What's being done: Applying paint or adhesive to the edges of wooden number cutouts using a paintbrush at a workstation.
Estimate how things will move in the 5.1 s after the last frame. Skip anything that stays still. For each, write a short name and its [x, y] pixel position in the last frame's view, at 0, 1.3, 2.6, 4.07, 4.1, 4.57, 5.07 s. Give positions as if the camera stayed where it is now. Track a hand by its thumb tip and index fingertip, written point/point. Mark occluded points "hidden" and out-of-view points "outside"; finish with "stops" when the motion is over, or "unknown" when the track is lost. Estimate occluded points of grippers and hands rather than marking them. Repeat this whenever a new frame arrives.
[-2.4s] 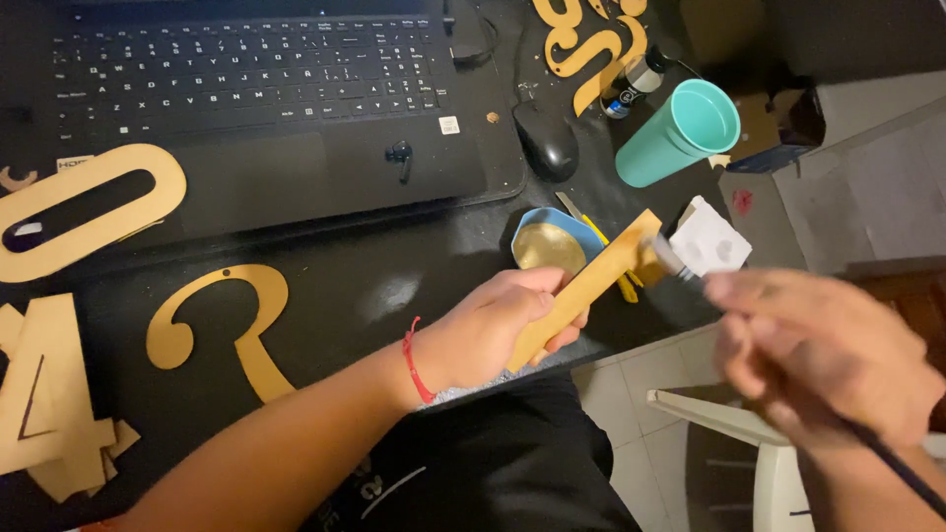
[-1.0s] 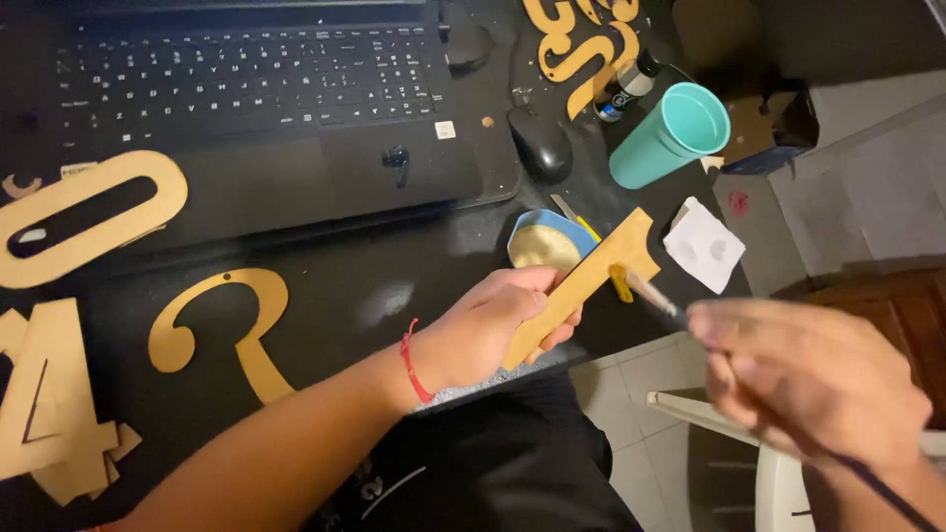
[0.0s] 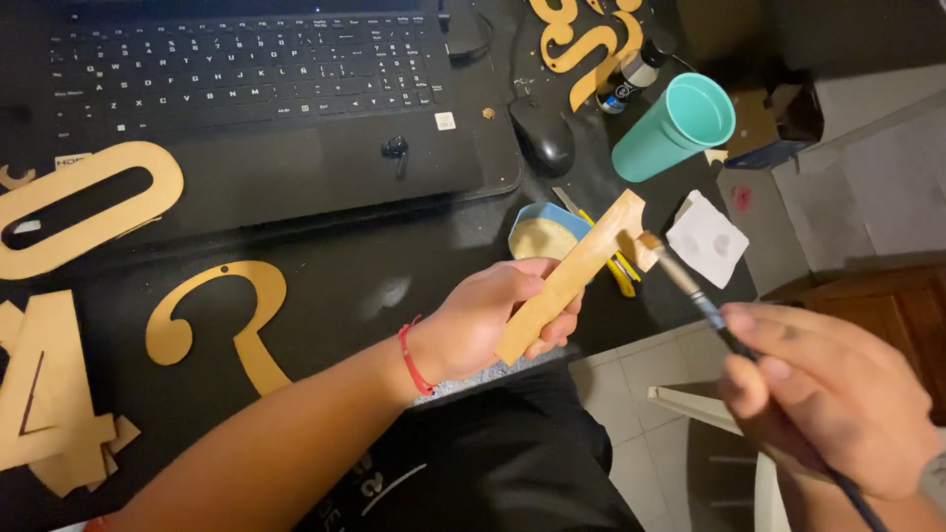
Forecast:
wooden number 1 cutout: [575, 275] [586, 302] [581, 287] [623, 271] [627, 280] [693, 438] [893, 404]
black-handled paintbrush: [754, 362] [848, 275] [722, 385] [807, 390] [800, 379] outside outside
left hand: [544, 295]/[564, 316] [546, 317]/[557, 347] [544, 303]/[569, 327] [555, 239]/[621, 278] [552, 242]/[626, 294] [617, 356]/[722, 501] [622, 413]/[724, 506]
right hand: [730, 381]/[761, 366] [878, 261]/[846, 266] [695, 361]/[724, 348] [831, 392]/[798, 377] [818, 367]/[789, 344] [839, 367]/[819, 343] outside

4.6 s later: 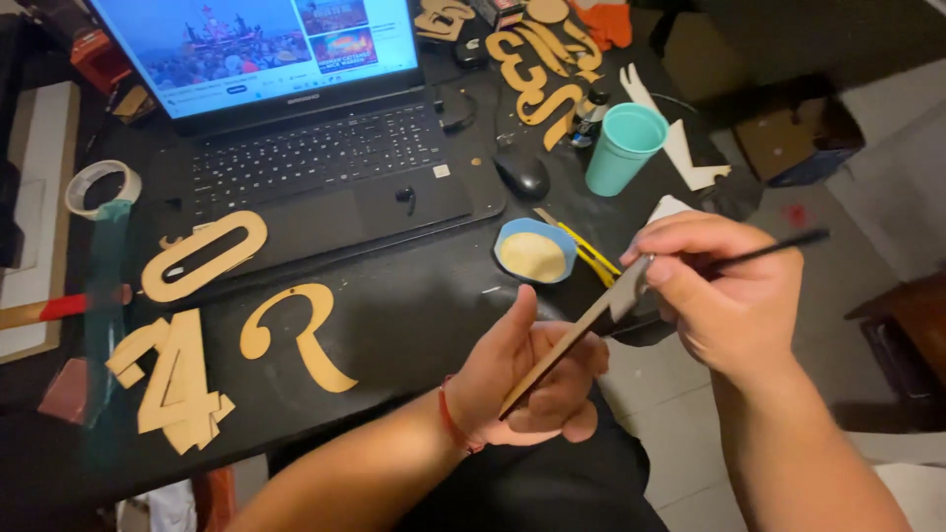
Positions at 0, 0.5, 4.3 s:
wooden number 1 cutout: [576, 332] [700, 283] hidden
black-handled paintbrush: [732, 262] [923, 155] [655, 293]
curly wooden number 2 cutout: [319, 307] [319, 307] [457, 304]
left hand: [529, 290]/[604, 377] [542, 333]/[646, 412] [438, 389]/[425, 374]
right hand: [649, 261]/[648, 252] [806, 171]/[813, 179] [652, 290]/[649, 283]

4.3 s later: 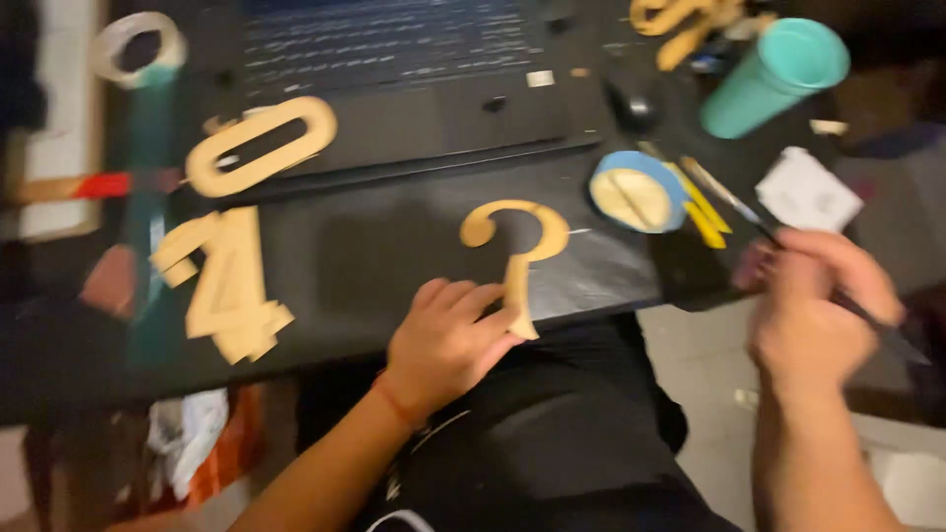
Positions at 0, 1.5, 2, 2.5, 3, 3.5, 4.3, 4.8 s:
black-handled paintbrush: [798, 259] [811, 249] [774, 245] [778, 250] [767, 280] [767, 250] [888, 239] [805, 273]
curly wooden number 2 cutout: [550, 241] [520, 296] stops
small blue bowl: [639, 192] [639, 177] [641, 190] [645, 192] [652, 198] [651, 199] [652, 201] [666, 205]
left hand: [520, 334]/[509, 316] [646, 238]/[614, 118] [649, 249]/[626, 128] [655, 246]/[628, 131] [659, 253]/[640, 138] [657, 253]/[648, 142] [646, 263]/[651, 152] [659, 266]/[654, 152]
right hand: [802, 255]/[785, 246] [799, 245]/[806, 242] [709, 214]/[709, 215] [722, 224]/[720, 225] [712, 239]/[699, 236] [700, 210]/[696, 198] [869, 231]/[869, 232] [744, 231]/[750, 228]

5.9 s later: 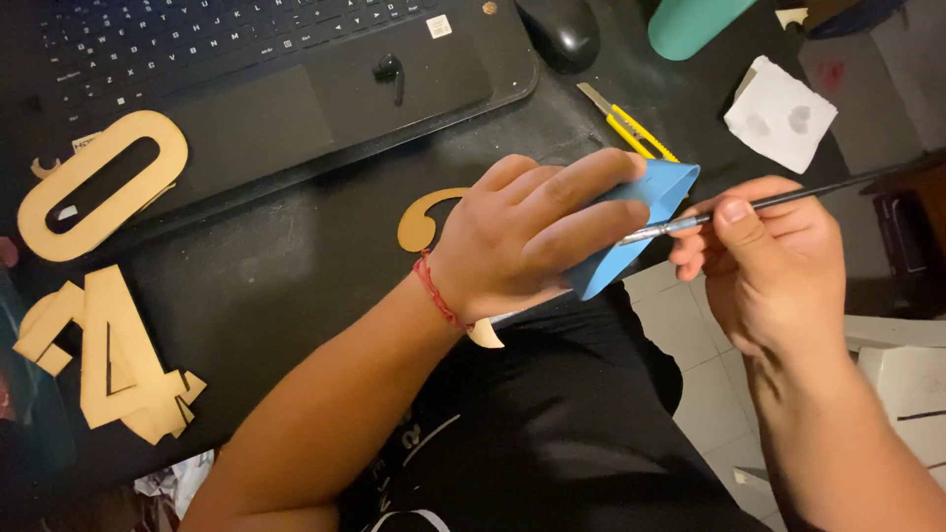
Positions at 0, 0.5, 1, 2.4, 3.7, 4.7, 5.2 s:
black-handled paintbrush: [769, 202] [721, 231] [752, 253] [666, 300] [569, 350] [581, 244] [565, 308]
curly wooden number 2 cutout: [418, 222] [418, 222] [418, 222] [445, 265] [358, 245] [356, 237] [350, 241]
small blue bowl: [636, 222] [631, 204] [582, 173] [568, 168] stops
left hand: [593, 252]/[633, 212] [629, 254]/[620, 165] [584, 242]/[537, 140] [443, 349]/[438, 345] [419, 311]/[394, 263] [417, 315]/[394, 267] [417, 316]/[388, 270]
right hand: [721, 200]/[711, 218] [714, 224]/[703, 234] [787, 258]/[775, 243] [670, 315]/[680, 298] [529, 326]/[522, 326] [541, 251]/[558, 252] [527, 282]/[549, 302]

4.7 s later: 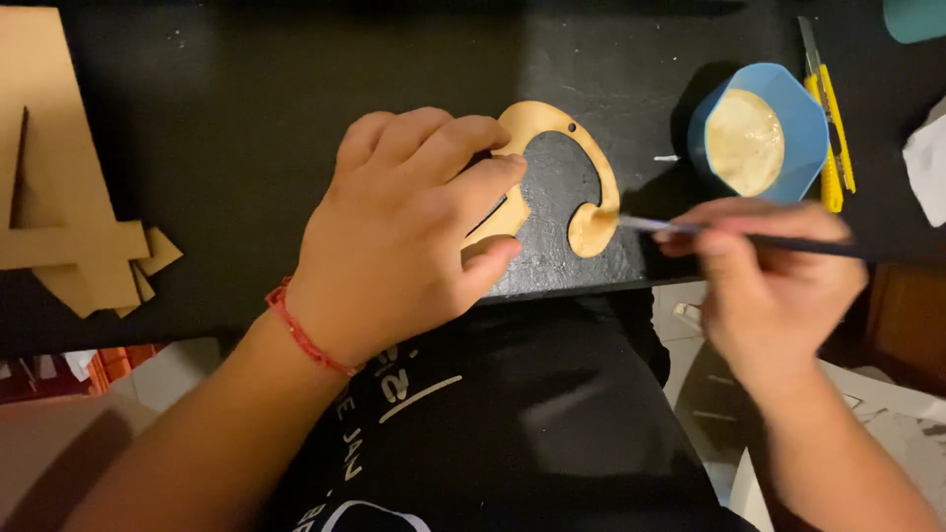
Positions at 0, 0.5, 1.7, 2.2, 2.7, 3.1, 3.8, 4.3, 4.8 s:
black-handled paintbrush: [769, 241] [705, 310] [742, 273] [737, 259] [745, 272] [761, 251] [768, 227] [761, 168] [783, 191]
curly wooden number 2 cutout: [523, 124] [520, 124] [516, 122] [518, 121] [521, 120] [519, 122] [509, 129] stops
left hand: [502, 254]/[507, 183] [502, 255]/[499, 184] [500, 246]/[501, 183] [497, 239]/[505, 177] [502, 250]/[507, 174] [500, 249]/[506, 175] [508, 266]/[472, 199] stops
right hand: [701, 229]/[721, 238] [663, 261]/[678, 293] [648, 246]/[670, 259] [638, 227]/[654, 251] [658, 244]/[670, 255] [674, 206]/[690, 233] [671, 224]/[681, 227] [636, 144]/[646, 151] [668, 207]/[681, 197]

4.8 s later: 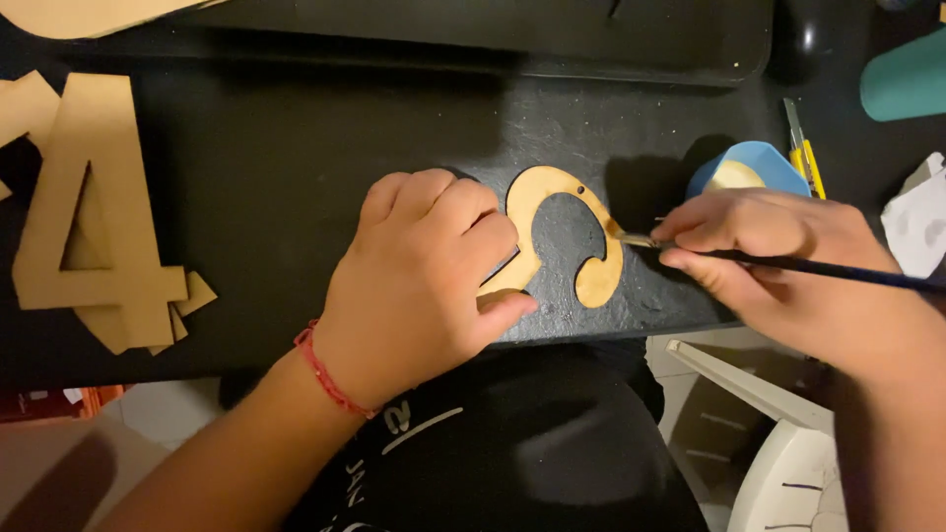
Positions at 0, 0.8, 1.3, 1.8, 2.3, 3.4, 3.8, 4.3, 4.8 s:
black-handled paintbrush: [776, 262] [745, 173] [819, 380] [749, 354] [670, 366] [664, 368] [672, 376] [754, 363] [747, 294]
curly wooden number 2 cutout: [526, 191] [525, 194] [579, 285] [585, 274] [571, 269] stops
left hand: [523, 306]/[496, 257] [524, 307]/[494, 258] [506, 304]/[509, 298] [517, 314]/[528, 302] [510, 314]/[517, 295] stops
right hand: [673, 269]/[685, 260] [611, 195]/[637, 192] [816, 381]/[816, 367] [693, 330]/[701, 321] [631, 320]/[638, 332] [636, 332]/[634, 342] [644, 358]/[631, 348] [704, 345]/[696, 338] [667, 277]/[657, 278]

